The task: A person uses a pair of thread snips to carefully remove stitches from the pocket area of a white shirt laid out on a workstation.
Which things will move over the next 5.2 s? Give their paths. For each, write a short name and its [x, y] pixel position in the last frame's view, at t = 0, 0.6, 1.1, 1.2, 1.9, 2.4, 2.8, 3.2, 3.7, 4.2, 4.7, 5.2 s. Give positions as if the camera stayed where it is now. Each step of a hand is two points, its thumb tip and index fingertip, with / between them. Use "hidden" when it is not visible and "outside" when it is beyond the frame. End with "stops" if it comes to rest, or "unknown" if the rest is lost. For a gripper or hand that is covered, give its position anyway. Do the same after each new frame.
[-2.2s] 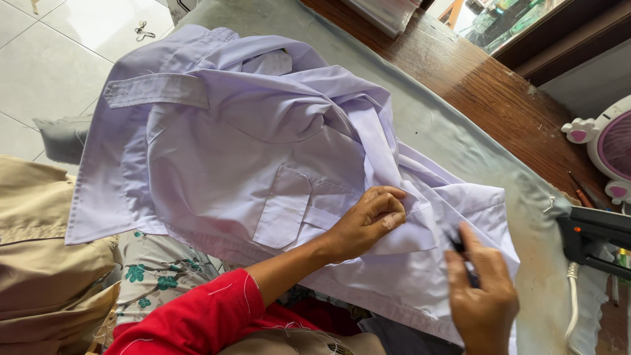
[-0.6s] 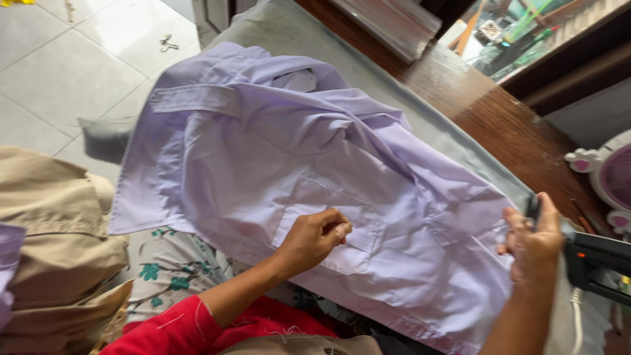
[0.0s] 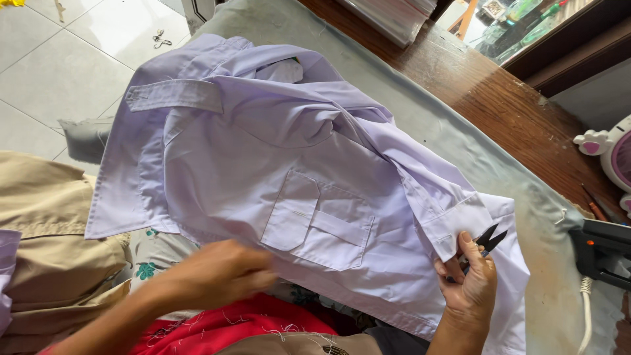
pale lavender-white shirt: [311, 179] [314, 182] [312, 184] [302, 186] [302, 186] [299, 185] [301, 182] [307, 183] [298, 184] [300, 183] [300, 183] [295, 185]
black thread snips: [481, 247] [429, 281] [383, 241] [375, 246] [355, 243] [344, 291] [369, 233] [355, 267] [353, 240] [360, 242] [381, 255] [368, 257]
left hand: [275, 281]/[248, 294] [388, 242]/[393, 242] [320, 235]/[330, 218] [322, 245]/[338, 220] [312, 258]/[318, 245] [300, 249]/[310, 228] [319, 262]/[336, 222] [318, 264]/[334, 225] [308, 273]/[340, 229] [312, 265]/[344, 229] [316, 262]/[342, 246] [317, 250]/[333, 250]
right hand: [464, 242]/[470, 260] [416, 279]/[401, 276] [358, 244]/[351, 233] [350, 240]/[345, 230] [336, 251]/[332, 252] [316, 297]/[311, 298] [347, 234]/[348, 226] [333, 268]/[332, 277] [351, 249]/[352, 229] [352, 251]/[357, 228] [359, 249]/[361, 248] [357, 267]/[361, 250]

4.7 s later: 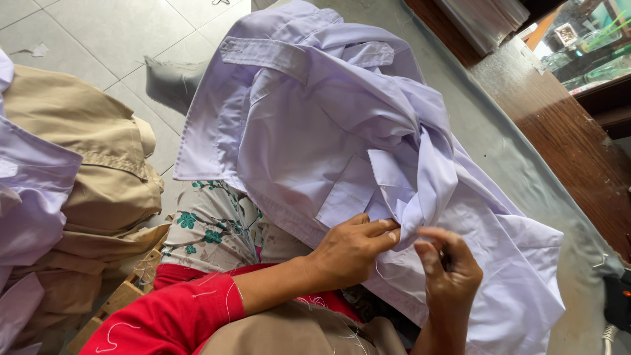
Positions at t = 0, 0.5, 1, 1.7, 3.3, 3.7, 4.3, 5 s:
black thread snips: [443, 258] [426, 257] [428, 253] [437, 249] [532, 250] [451, 174] [312, 46] [380, 201]
left hand: [371, 249]/[403, 240] [381, 239]/[398, 242] [386, 241]/[404, 240] [382, 290]/[408, 284] [391, 202]/[384, 216] [358, 210]/[362, 210] [356, 215]/[367, 211] [333, 192]/[339, 192]
right hand: [420, 247]/[422, 246] [414, 263]/[418, 249] [421, 256]/[423, 248] [412, 252]/[436, 235] [499, 254]/[502, 239] unknown

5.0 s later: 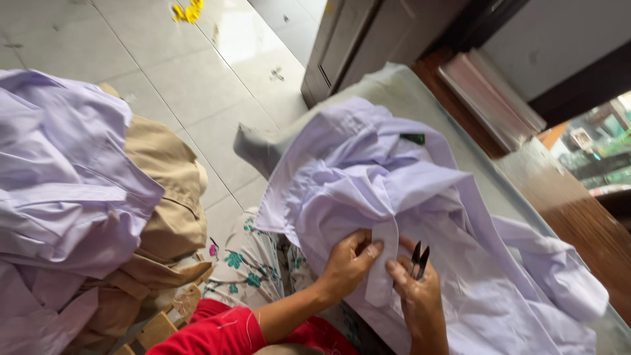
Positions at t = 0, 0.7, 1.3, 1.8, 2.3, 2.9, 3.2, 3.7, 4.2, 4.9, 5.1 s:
black thread snips: [419, 261] [427, 282] [417, 275] [413, 268] [406, 279] [487, 221] [491, 216] [426, 310] [505, 194] [482, 191] [481, 192]
left hand: [382, 247]/[386, 248] [371, 234]/[365, 244] [379, 257]/[383, 248] [365, 262]/[374, 249] [366, 267]/[370, 267] [339, 272]/[349, 257] [298, 260]/[313, 255] [306, 201]/[308, 185] [418, 230]/[425, 202] [409, 165]/[402, 165] [410, 143]/[392, 155]
right hand: [390, 266]/[394, 250] [407, 275]/[403, 300] [393, 277]/[389, 273] [392, 268]/[390, 276] [385, 284]/[382, 294] [468, 225]/[466, 206] [488, 224]/[482, 215] [429, 325]/[421, 312] [484, 201]/[476, 194] [467, 193]/[462, 190] [466, 193]/[461, 189]

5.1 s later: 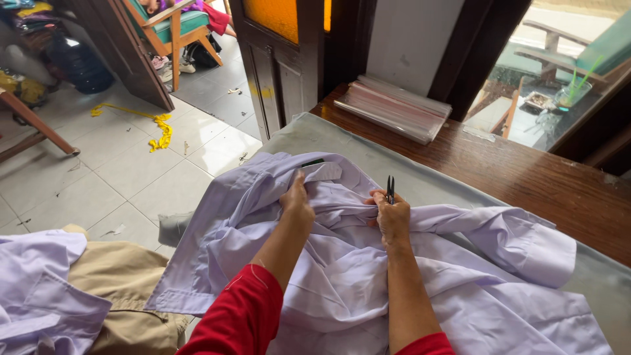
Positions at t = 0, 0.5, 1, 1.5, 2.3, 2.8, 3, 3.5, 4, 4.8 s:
pale lavender-white shirt: [360, 258] [332, 250] [310, 251] [305, 259] [305, 262] [311, 258] stops
black thread snips: [390, 192] [372, 195] [345, 238] [333, 268] [337, 260] [336, 260] [329, 262] [335, 261] [332, 262] [335, 273]
left hand: [304, 175]/[303, 191] [289, 219]/[286, 217] [295, 260]/[287, 232] [296, 267]/[285, 234] [302, 271]/[304, 245] [306, 267]/[305, 241] [307, 267]/[306, 240] [305, 265]/[305, 239] [307, 262]/[307, 238] [308, 268]/[314, 240]
right hand: [377, 199]/[374, 197] [354, 203]/[349, 206] [328, 255]/[328, 258] [313, 276]/[322, 275] [337, 272]/[340, 272] [335, 270]/[337, 266] [329, 271]/[331, 268] [335, 270]/[337, 265] [332, 270]/[333, 266] [315, 278]/[318, 288]

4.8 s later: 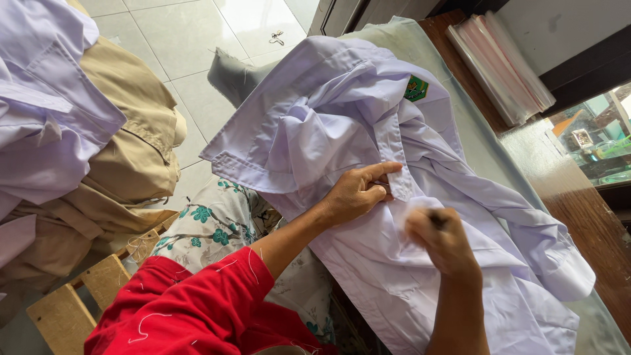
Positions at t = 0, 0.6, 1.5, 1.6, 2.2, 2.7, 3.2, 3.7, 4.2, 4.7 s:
pale lavender-white shirt: [394, 189] [398, 194] [413, 190] [418, 190] [411, 193] [409, 197] [410, 198] [418, 211] [438, 233] [424, 238]
black thread snips: [436, 219] [432, 207] [422, 225] [438, 214] [449, 208] [409, 198] [425, 190] [439, 198] [505, 233] [408, 197]
left hand: [382, 196]/[400, 172] [401, 179]/[404, 182] [404, 157]/[379, 142] [404, 164]/[383, 146] [397, 180]/[381, 158] [392, 176]/[384, 157] [394, 183]/[386, 165] [418, 127]/[400, 142] [395, 176]/[374, 176] [390, 246]/[381, 223]
right hand: [411, 213]/[402, 223] [407, 205]/[418, 182] [403, 228]/[401, 238] [413, 217]/[411, 232] [423, 218]/[417, 219] [402, 205]/[405, 196] [421, 196]/[419, 197] [417, 196]/[421, 204] [473, 219]/[479, 218] [401, 196]/[403, 185]

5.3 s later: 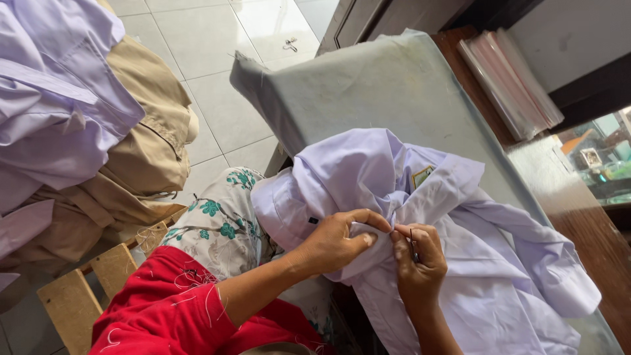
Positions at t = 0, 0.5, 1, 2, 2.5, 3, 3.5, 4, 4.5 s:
black thread snips: [413, 247] [418, 255] [431, 253] [420, 244] [429, 241] [439, 286] [417, 245] [433, 267] [463, 255]
left hand: [372, 245]/[389, 240] [366, 245]/[388, 234] [371, 246]/[391, 223] [373, 256]/[405, 238] [373, 255]/[404, 240] [373, 256]/[404, 249] [376, 258]/[402, 238] [380, 269]/[408, 256] [387, 309]/[412, 269]
right hand: [398, 242]/[397, 235] [397, 260]/[396, 263] [420, 266]/[419, 253] [414, 254]/[416, 249] [419, 252]/[419, 244] [417, 282]/[413, 291] [410, 255]/[413, 252] [405, 268]/[418, 252] [440, 256]/[433, 268]

